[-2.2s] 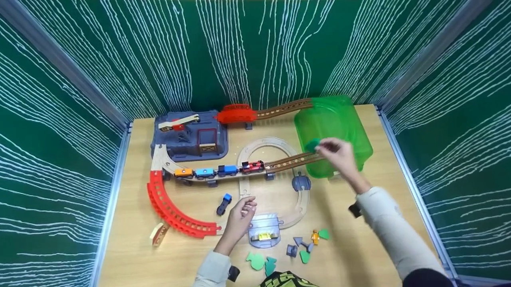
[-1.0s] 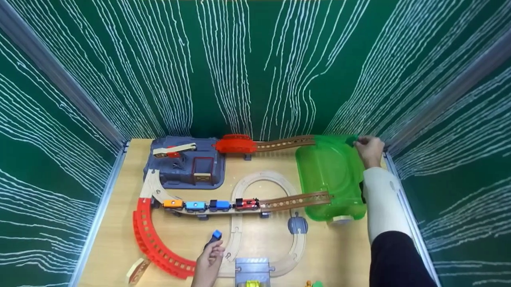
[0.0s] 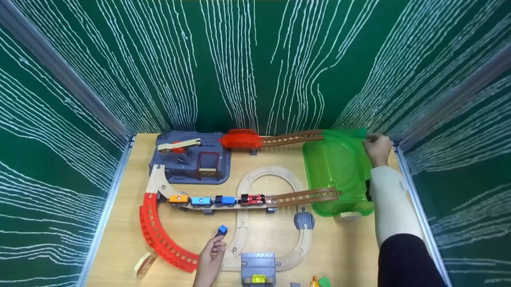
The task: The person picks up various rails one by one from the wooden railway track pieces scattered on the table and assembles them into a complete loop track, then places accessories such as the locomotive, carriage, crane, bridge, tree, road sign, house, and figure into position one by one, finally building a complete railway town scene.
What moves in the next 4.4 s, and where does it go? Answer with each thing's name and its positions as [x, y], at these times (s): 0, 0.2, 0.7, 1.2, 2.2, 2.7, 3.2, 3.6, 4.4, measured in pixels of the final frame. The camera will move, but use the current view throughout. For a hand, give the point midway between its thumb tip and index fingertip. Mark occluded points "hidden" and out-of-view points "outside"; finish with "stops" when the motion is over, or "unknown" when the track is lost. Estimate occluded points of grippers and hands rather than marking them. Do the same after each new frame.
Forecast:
dark green toy fir tree: [362, 134] [368, 133] [402, 161] stops
left hand: [234, 241] [234, 245] [230, 253] [236, 258] [231, 279] outside outside outside outside
right hand: [377, 137] [386, 141] [404, 169] [393, 247] outside outside outside outside outside

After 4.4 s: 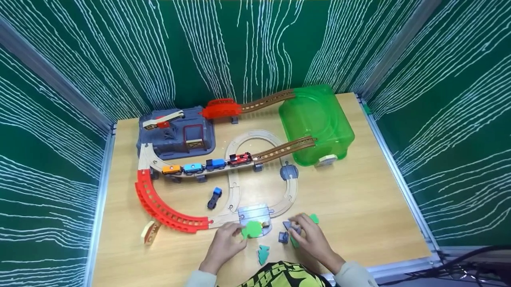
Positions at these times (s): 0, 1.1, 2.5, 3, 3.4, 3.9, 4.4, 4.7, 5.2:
light green round toy tree: [252, 230] [276, 172] [270, 120] [269, 125] stops
left hand: [256, 233] [263, 210] unknown
right hand: [299, 223] [294, 169] [282, 117] [278, 123] [280, 118] [289, 109] [310, 152] [316, 191] [322, 218]

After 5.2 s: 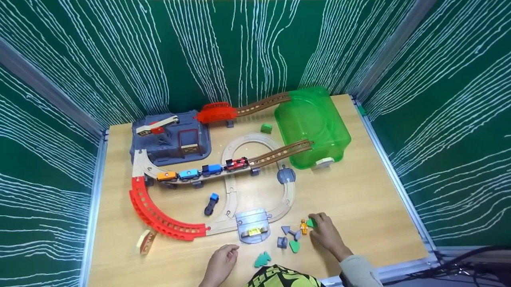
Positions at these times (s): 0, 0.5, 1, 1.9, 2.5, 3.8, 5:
small green toy bush: [310, 222] [313, 219] [314, 197] [308, 188] stops
orange toy figure: [303, 226] [303, 226] [303, 226] [303, 226] hidden [267, 209] [250, 216]
left hand: [248, 248] [248, 248] [247, 249] [244, 248] [248, 248] [276, 208] [264, 214]
right hand: [321, 221] [322, 217] [325, 196] [318, 187] [310, 214] [276, 206] [266, 215]

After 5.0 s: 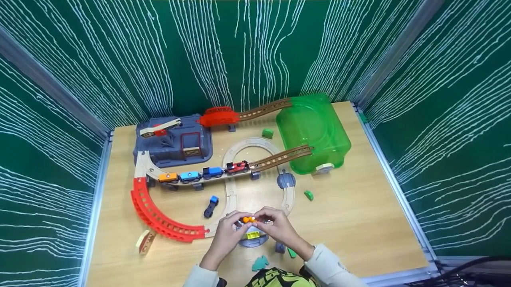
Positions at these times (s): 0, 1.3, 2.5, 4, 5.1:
orange toy figure: [248, 219] [203, 250] stops
grey triangular toy road sign: [289, 237] [289, 237] [294, 208] [272, 204] [325, 192]
left hand: [262, 217] [216, 247] [206, 230] [267, 207] [227, 226]

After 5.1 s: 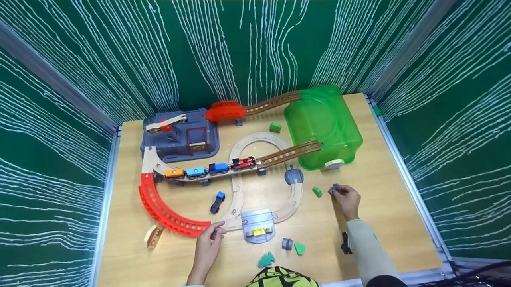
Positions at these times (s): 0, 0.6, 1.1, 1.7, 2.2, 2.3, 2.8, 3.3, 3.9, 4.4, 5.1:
grey and blue toy road sign: [287, 244] [287, 244] [287, 244] [288, 225] [278, 214] [277, 213] [271, 199] [274, 184] [275, 188] stops
left hand: [233, 224] [252, 237] [262, 248] [261, 239] [282, 210] [284, 209] [281, 200] [261, 197] [247, 216] [261, 242] [284, 261]
right hand: [345, 187] [354, 189] [298, 237] [300, 224] [293, 211] [293, 210] [286, 192] [290, 178] [289, 185] [298, 188] [306, 245]

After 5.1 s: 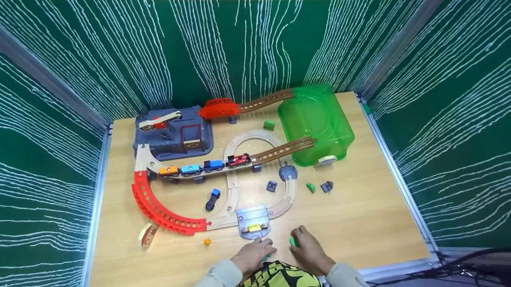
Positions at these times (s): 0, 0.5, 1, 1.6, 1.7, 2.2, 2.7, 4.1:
small green toy bush: [293, 242] [290, 229] [281, 199] [265, 181] [260, 181] [250, 185] stops
dark green toy fir tree: [266, 257] [262, 256] [259, 255] [243, 231] [237, 225] [220, 213] [216, 211] hidden
left hand: [280, 255] [269, 257] [270, 256] [258, 227] [252, 221] [231, 207] [227, 206] unknown
right hand: [301, 239] [299, 227] [290, 199] [273, 181] [268, 182] [259, 184] [261, 184] unknown

